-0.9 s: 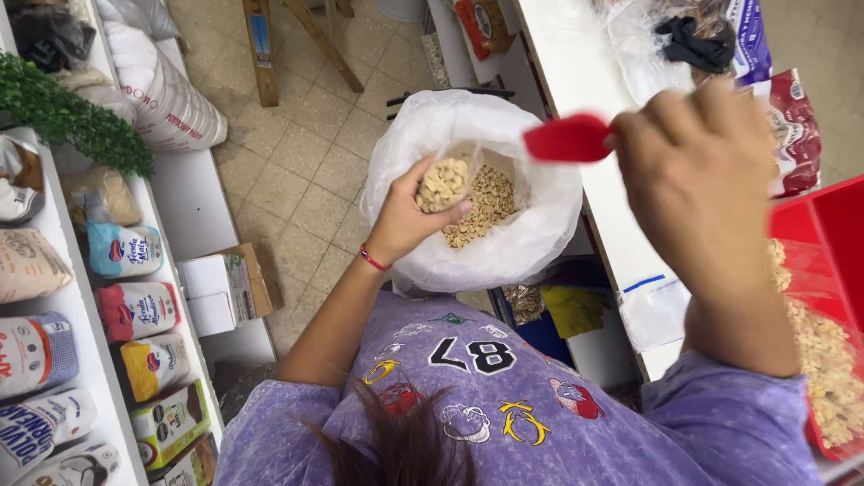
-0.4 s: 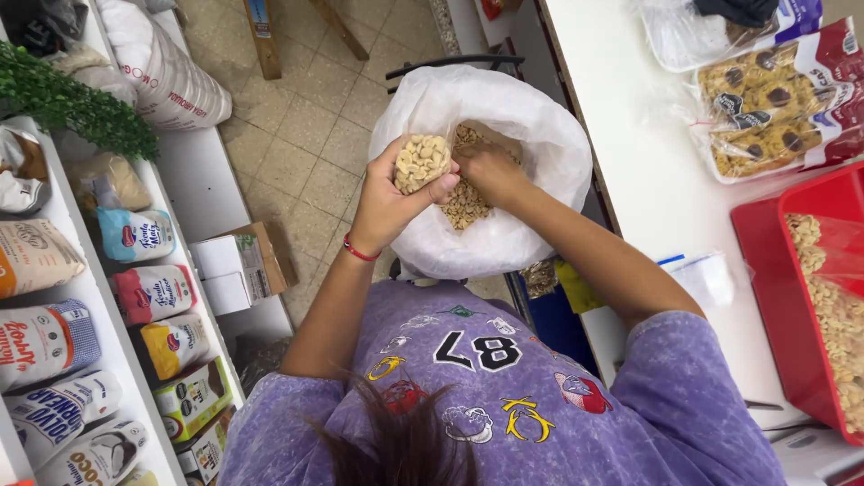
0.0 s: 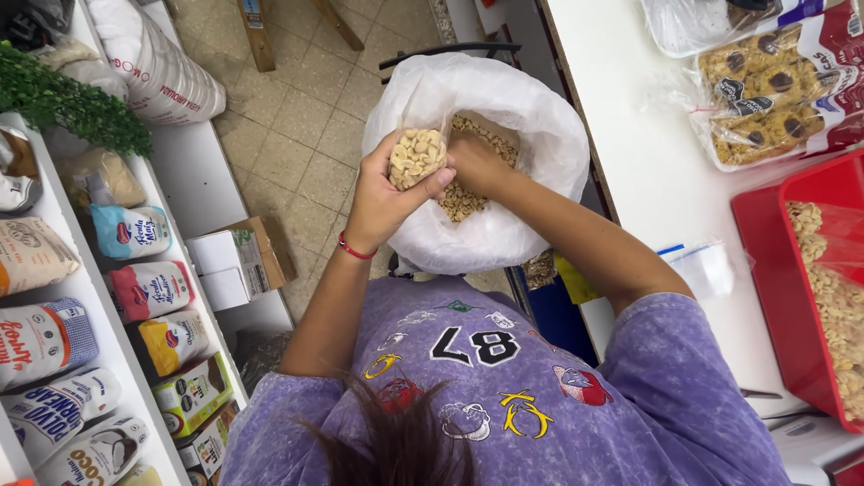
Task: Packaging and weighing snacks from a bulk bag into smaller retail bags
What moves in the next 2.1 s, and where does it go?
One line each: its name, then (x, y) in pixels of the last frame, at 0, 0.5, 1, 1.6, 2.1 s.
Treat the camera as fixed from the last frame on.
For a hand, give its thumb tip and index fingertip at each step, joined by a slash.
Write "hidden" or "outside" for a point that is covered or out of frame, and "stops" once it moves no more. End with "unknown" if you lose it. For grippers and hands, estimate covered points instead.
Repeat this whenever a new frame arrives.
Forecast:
red plastic scoop: (487, 160) (461, 176) (604, 165) (795, 362) outside
small clear bag of peanuts: (417, 157) (408, 150) (469, 165) (663, 313) outside
left hand: (450, 175)/(436, 137) (439, 166)/(424, 136) (482, 192)/(476, 137) (651, 341)/(678, 305) outside
right hand: (443, 171)/(442, 171) (498, 169)/(475, 166) (657, 151)/(645, 151) outside outside

